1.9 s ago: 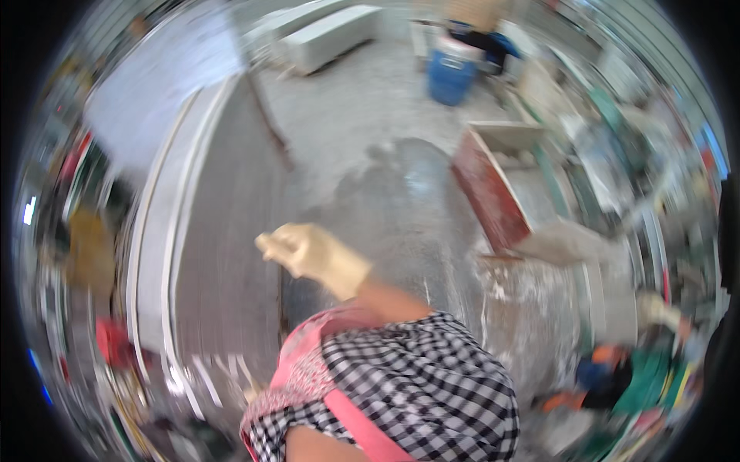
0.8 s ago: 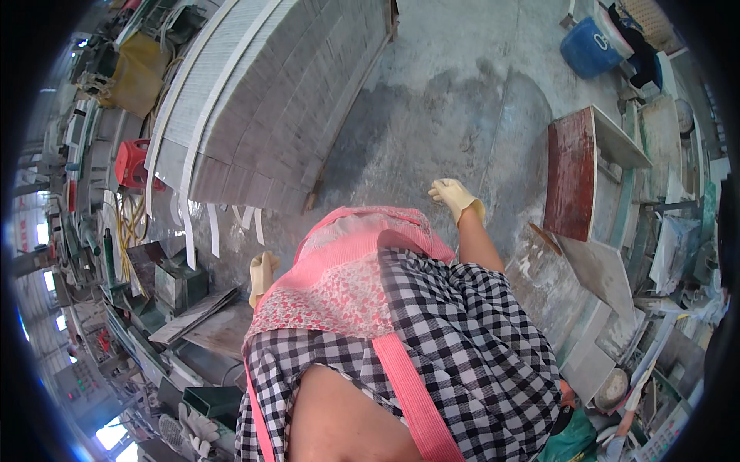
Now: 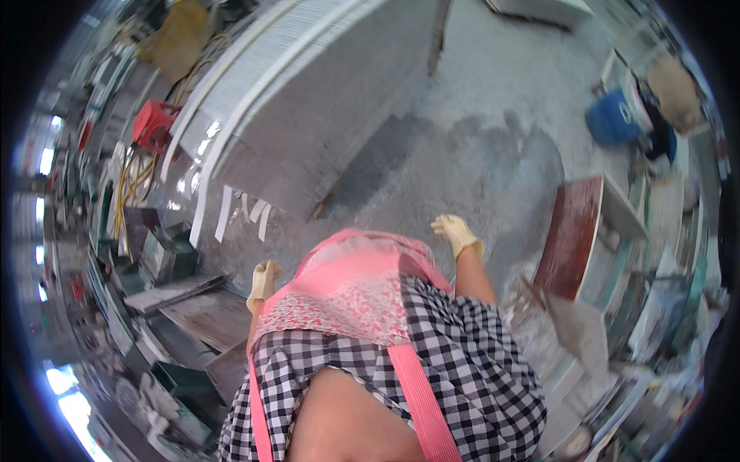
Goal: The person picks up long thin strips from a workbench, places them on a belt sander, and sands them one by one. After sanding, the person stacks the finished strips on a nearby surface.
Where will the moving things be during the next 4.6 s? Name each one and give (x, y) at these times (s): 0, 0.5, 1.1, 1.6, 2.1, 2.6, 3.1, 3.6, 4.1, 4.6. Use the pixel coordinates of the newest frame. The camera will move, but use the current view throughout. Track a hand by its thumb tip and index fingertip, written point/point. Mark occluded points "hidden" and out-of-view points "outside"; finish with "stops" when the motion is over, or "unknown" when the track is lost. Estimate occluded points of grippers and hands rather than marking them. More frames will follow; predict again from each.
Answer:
left hand: (270, 261)/(276, 264) (288, 314)/(292, 315) (255, 310)/(262, 309) (233, 284)/(240, 285) (202, 256)/(208, 257) (187, 222)/(193, 223) (174, 208)/(179, 210) (173, 193)/(177, 196) (158, 202)/(163, 205) (147, 191)/(152, 191)
right hand: (440, 216)/(435, 220) (366, 131)/(363, 129) (216, 125)/(210, 103) (226, 130)/(219, 111) (223, 135)/(218, 114) (216, 138)/(209, 117) (181, 171)/(186, 154) (142, 171)/(148, 168) (151, 146)/(155, 144) (147, 134)/(151, 135)

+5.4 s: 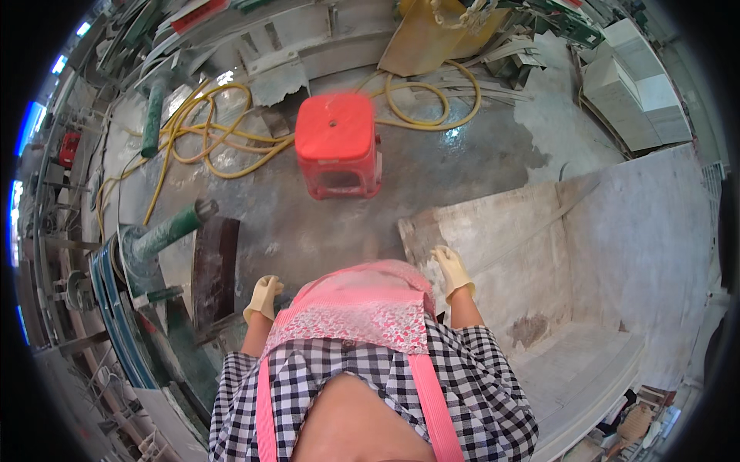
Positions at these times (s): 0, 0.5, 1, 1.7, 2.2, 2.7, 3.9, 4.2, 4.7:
left hand: (275, 277)/(277, 278) (282, 230)/(283, 234) (299, 173)/(301, 179) (318, 172)/(317, 182) (332, 159)/(331, 168) (312, 119)/(315, 123) outside stops
right hand: (436, 253)/(435, 250) (447, 238)/(446, 244) (456, 207)/(455, 209) (492, 144)/(488, 148) (495, 135)/(491, 142) (455, 77)/(451, 86) outside outside outside

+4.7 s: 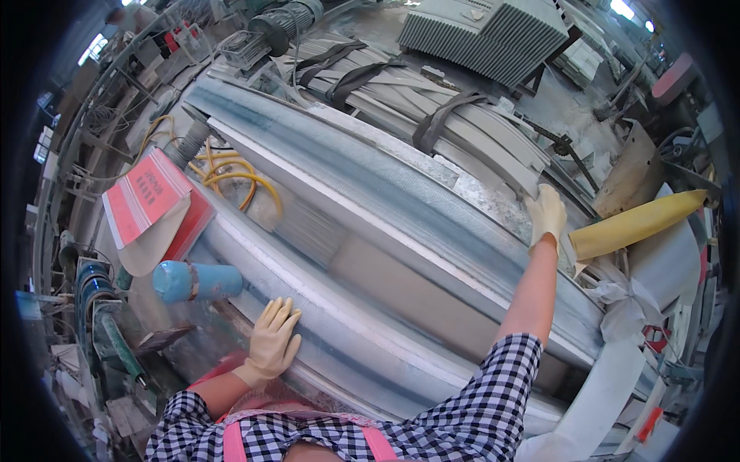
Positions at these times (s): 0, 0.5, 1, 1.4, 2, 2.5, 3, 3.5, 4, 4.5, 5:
long pale thin strip: (534, 191) (503, 249) (435, 398) outside outside outside outside outside outside outside outside
left hand: (299, 338)/(297, 312) (307, 330)/(302, 301) (314, 319)/(313, 295) (353, 434)/(382, 425) outside outside outside outside outside outside outside
right hand: (524, 200)/(539, 194) (505, 352)/(528, 350) outside outside outside outside (174, 451)/(175, 454) (174, 443)/(176, 443) outside outside outside

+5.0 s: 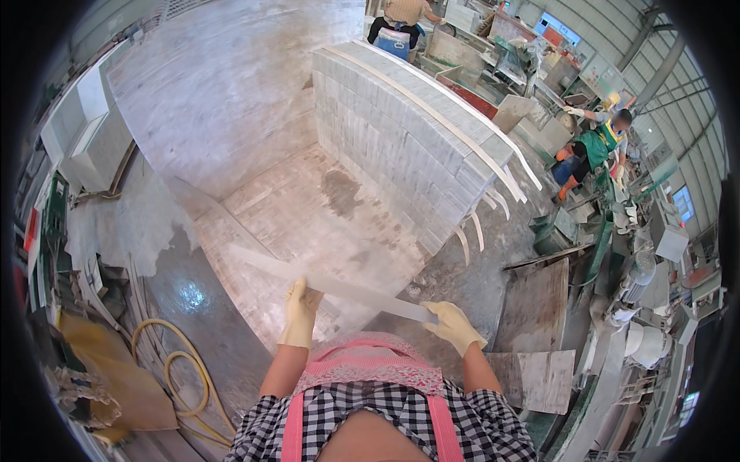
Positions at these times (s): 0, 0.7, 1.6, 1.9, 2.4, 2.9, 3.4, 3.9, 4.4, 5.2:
long pale thin strip: (335, 288) (338, 268) (337, 213) (337, 219) (350, 211) (353, 214) (344, 216) (334, 198) stops
left hand: (301, 277)/(307, 275) (300, 250)/(302, 249) (320, 196)/(315, 202) (317, 318)/(314, 324) (330, 331)/(332, 335) (335, 338)/(333, 343) (337, 332)/(337, 336) (330, 323)/(331, 328) (271, 256)/(269, 254) (258, 206)/(255, 204)
right hand: (425, 324)/(423, 306) (428, 300)/(425, 273) (381, 262)/(380, 247) (381, 260)/(378, 247) (392, 252)/(391, 240) (400, 250)/(394, 237) (392, 255)/(389, 242) (345, 234)/(344, 226) (312, 216)/(309, 208) (312, 220)/(310, 210)

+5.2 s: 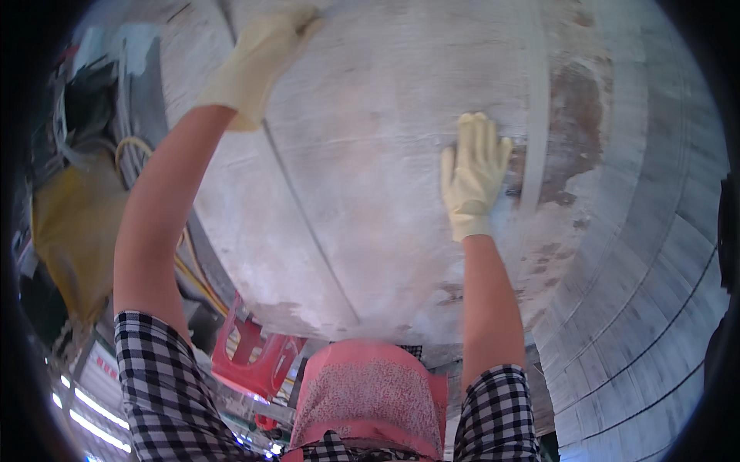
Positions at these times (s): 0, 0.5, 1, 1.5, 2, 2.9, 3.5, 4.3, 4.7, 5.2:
long pale thin strip: (273, 167) (273, 167) (243, 127) (261, 166) (290, 154) (396, 331) (102, 301) hidden hidden (250, 447)
short pale thin strip: (320, 14) (216, 289) (220, 373) (231, 374) (220, 383) outside (161, 456) (157, 416) hidden hidden
left hand: (311, 27)/(312, 14) (258, 316)/(274, 312) (283, 364)/(291, 344) (281, 370)/(288, 352) (264, 374)/(270, 360) (204, 417)/(201, 410) (176, 387)/(174, 382) (176, 367)/(176, 366) (193, 363)/(197, 353) (199, 385)/(204, 372)
right hand: (452, 148)/(466, 119) (468, 132)/(481, 104) (355, 265)/(376, 241) (364, 251)/(380, 234) (376, 237)/(395, 219) (433, 300)/(455, 252) (187, 303)/(182, 281) (171, 297)/(171, 287) (177, 335)/(170, 317) (404, 410)/(419, 396)

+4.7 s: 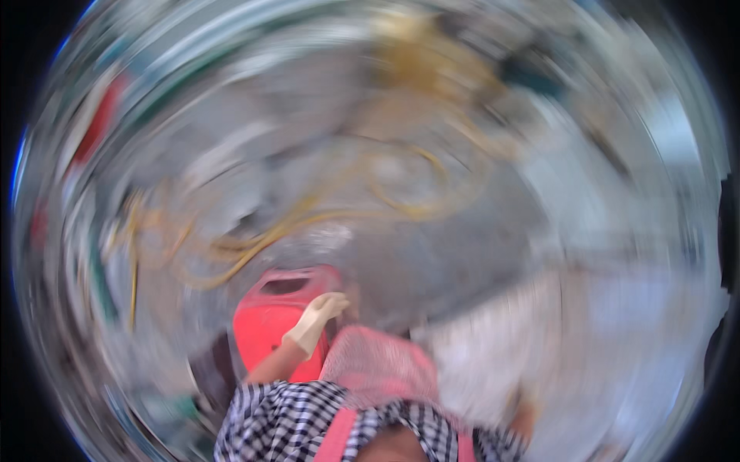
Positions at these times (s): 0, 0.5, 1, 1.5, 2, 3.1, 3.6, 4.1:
long pale thin strip: (511, 400) (511, 400) (511, 400) (511, 400) (511, 400) (484, 421) (490, 413) (493, 412)
long pale thin strip: hidden (529, 414) (513, 460) (522, 444) (509, 432) (504, 423) stops
left hand: (331, 298)/(339, 294) (379, 352)/(377, 341) (455, 404)/(450, 399) (477, 418)/(471, 411) (470, 419)/(465, 406) (446, 406)/(442, 394) (430, 408)/(426, 398) (429, 406)/(426, 396)
right hand: (511, 358)/(511, 348) (465, 440)/(467, 437) outside/(439, 461) (434, 460)/(433, 454) (419, 460)/(419, 454) (445, 432)/(452, 433) (450, 427)/(456, 427) (453, 429)/(458, 430)

